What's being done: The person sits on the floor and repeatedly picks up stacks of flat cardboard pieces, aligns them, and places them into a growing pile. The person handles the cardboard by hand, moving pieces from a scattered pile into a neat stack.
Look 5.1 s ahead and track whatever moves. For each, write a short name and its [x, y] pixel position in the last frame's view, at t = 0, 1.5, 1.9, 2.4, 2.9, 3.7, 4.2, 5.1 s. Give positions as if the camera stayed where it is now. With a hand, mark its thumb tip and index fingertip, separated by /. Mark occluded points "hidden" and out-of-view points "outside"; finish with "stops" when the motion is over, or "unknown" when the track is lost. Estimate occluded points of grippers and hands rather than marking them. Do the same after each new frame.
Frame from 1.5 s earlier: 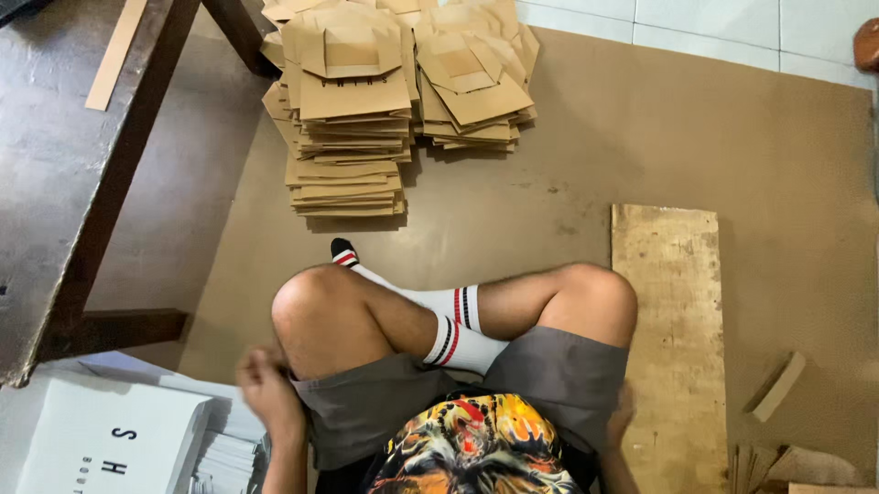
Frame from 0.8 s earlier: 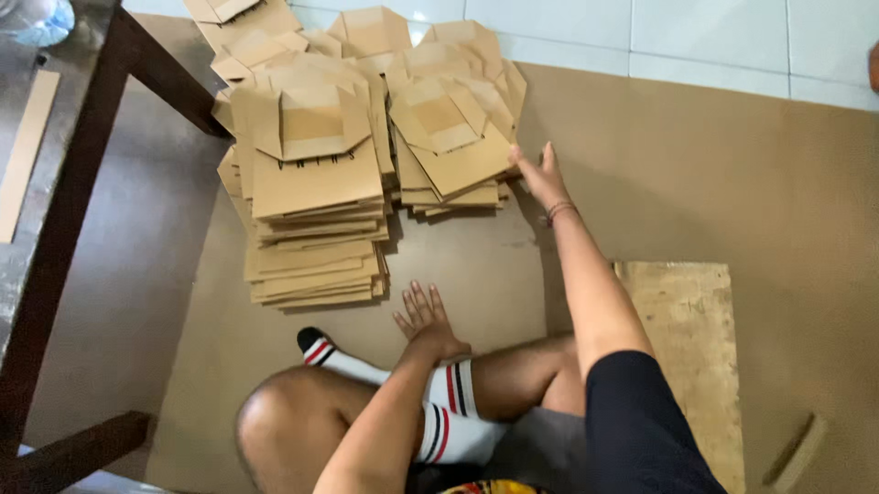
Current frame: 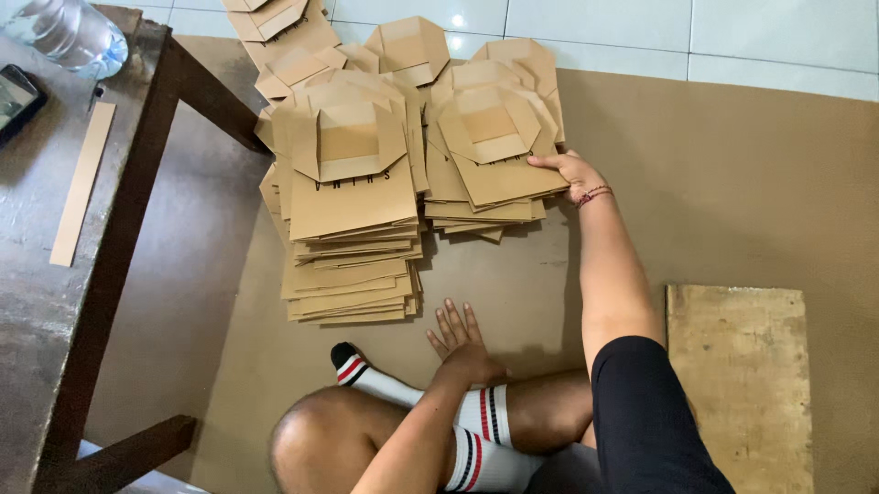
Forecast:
stack of flat brown paper bags: [494, 144] [533, 315] [543, 342] [563, 384] [555, 367] [542, 383] [544, 394] [535, 366]
left hand: [509, 377]/[465, 306] [483, 344]/[457, 308] [491, 357]/[470, 323] [501, 359]/[483, 325] [504, 368]/[495, 328] [495, 356]/[469, 292] [436, 324]/[482, 307] [445, 292]/[464, 281]
right hand: [535, 163]/[544, 156] [555, 353]/[573, 296] [605, 348]/[680, 309] [645, 343]/[650, 348] [666, 317]/[668, 306] [664, 336]/[639, 295] [570, 400]/[624, 372] [567, 423]/[578, 412]

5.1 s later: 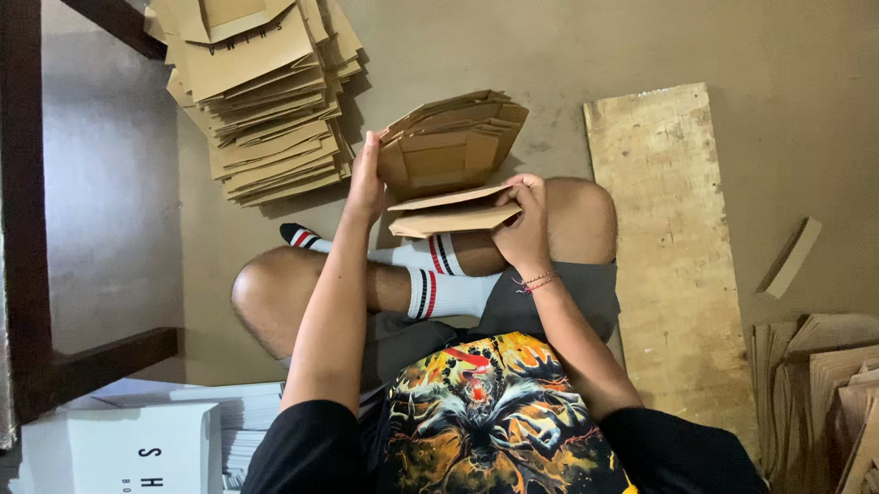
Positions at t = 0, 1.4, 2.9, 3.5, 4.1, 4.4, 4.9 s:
stack of flat brown paper bags: [450, 162] [460, 163] [433, 145] [405, 99] [469, 101] [476, 121] [477, 129]
left hand: [368, 136]/[388, 130] [392, 154]/[418, 133] [422, 162]/[393, 133] [396, 126]/[391, 118] [400, 140]/[384, 99] [417, 151]/[408, 123] [422, 153]/[413, 140]
right hand: [497, 222]/[503, 205] [490, 173]/[557, 85] [477, 169]/[478, 138] [465, 162]/[476, 121] [522, 116]/[536, 84] [530, 132]/[526, 97] [514, 129]/[521, 108]

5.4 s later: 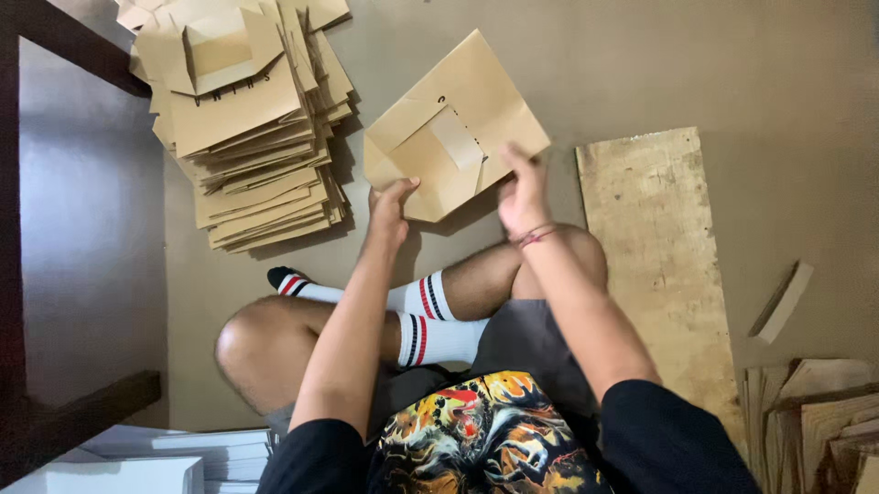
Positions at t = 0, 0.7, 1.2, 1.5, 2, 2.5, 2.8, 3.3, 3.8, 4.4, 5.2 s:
stack of flat brown paper bags: [453, 130] [543, 57] [526, 53] stops
stack of flat brown paper bags: [228, 80] [228, 80] [228, 80] [228, 80] [225, 71] [239, 75] [312, 126] [381, 152] [447, 204] [423, 208] [425, 227]
left hand: [420, 177]/[397, 166] [454, 241]/[403, 196] [443, 243]/[391, 199] [214, 120]/[211, 117] [195, 136]/[174, 136] [204, 159]/[211, 156] [180, 149]/[195, 167] [345, 208]/[327, 180] [419, 246]/[424, 182] [413, 260]/[369, 180] [245, 144]/[257, 152]
right hand: [502, 145]/[517, 141] [545, 81]/[569, 90] [526, 106]/[516, 103] [349, 98]/[368, 98] [251, 81]/[274, 60] [282, 87]/[297, 78] [350, 126]/[355, 125] [445, 179]/[433, 154] [509, 227]/[532, 140] [456, 239]/[456, 152] [450, 236]/[451, 215]

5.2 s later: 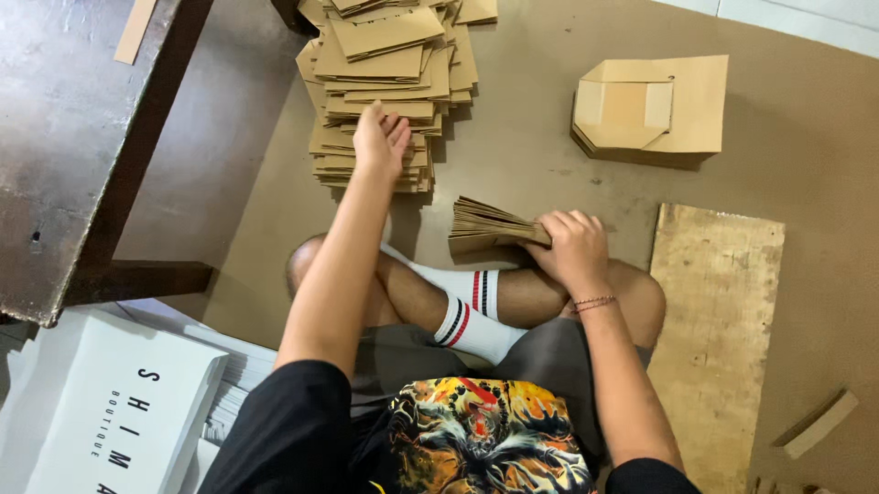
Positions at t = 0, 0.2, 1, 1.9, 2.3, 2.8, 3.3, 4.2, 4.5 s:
stack of flat brown paper bags: [505, 231] [506, 229] [506, 229] [494, 244] [513, 229] [527, 230] [543, 197] [699, 82] [673, 116]
thin bunch of brown paper bags: [382, 107] [384, 107] [366, 117] [495, 213] hidden hidden hidden hidden hidden
left hand: [381, 105]/[382, 116] [377, 95]/[380, 118] [365, 134]/[351, 138] [441, 208]/[455, 182] [489, 233]/[458, 173] [514, 253]/[516, 199] [498, 219]/[490, 204] [521, 266]/[484, 217] [525, 266]/[487, 218]
right hand: [529, 245]/[539, 226] [528, 247]/[537, 227] [526, 249]/[535, 229] [550, 265]/[541, 217] [547, 254]/[565, 191] [544, 243]/[553, 220] [565, 212]/[649, 193] [670, 131]/[674, 134] [644, 153]/[648, 161]

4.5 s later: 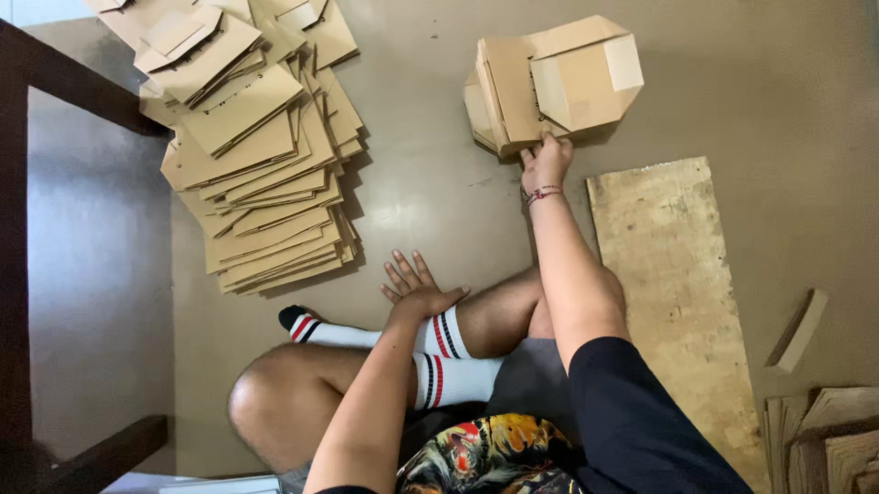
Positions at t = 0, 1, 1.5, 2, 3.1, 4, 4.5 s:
loose stack of flat brown paper bags: [258, 162] [247, 154] [284, 156] [361, 214] [320, 295] [448, 197] [457, 233]
left hand: [468, 291]/[415, 254] [185, 176]/[162, 175] [197, 204]/[222, 210] [285, 252]/[273, 263] [273, 369]/[222, 349] [420, 276]/[402, 258] [428, 281]/[401, 228]
right hand: [544, 126]/[552, 131] [276, 110]/[313, 121] [290, 150]/[318, 132] [398, 228]/[417, 209] [417, 298]/[423, 260] [507, 242]/[529, 194] [491, 258]/[535, 170]

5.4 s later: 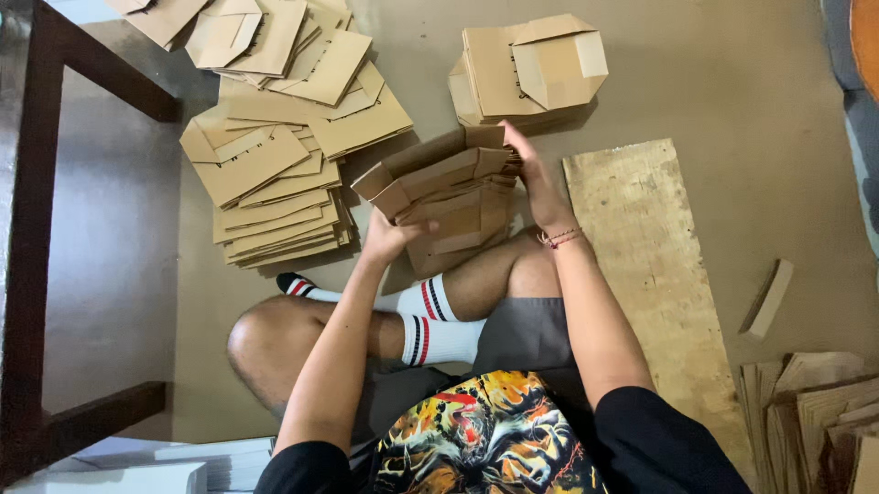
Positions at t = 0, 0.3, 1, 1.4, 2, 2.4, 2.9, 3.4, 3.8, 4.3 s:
loose stack of flat brown paper bags: [446, 192] [439, 211] [453, 219] [449, 210] [451, 214] [452, 212] [454, 211] [455, 211] [456, 209] [460, 206]
left hand: [440, 231]/[420, 192] [439, 239]/[415, 198] [425, 252]/[402, 212] [430, 247]/[377, 179] [377, 201]/[401, 181] [395, 202]/[398, 176] [400, 212]/[401, 176] [395, 206]/[401, 173] [389, 194]/[404, 171] [405, 202]/[409, 172]
right hand: [537, 159]/[504, 123] [461, 185]/[470, 142] [526, 158]/[531, 133] [499, 186]/[485, 173] [530, 212]/[535, 209] [522, 214]/[539, 184] [473, 249]/[510, 201] [482, 253]/[493, 233] [475, 252]/[506, 199] [479, 252]/[498, 234]

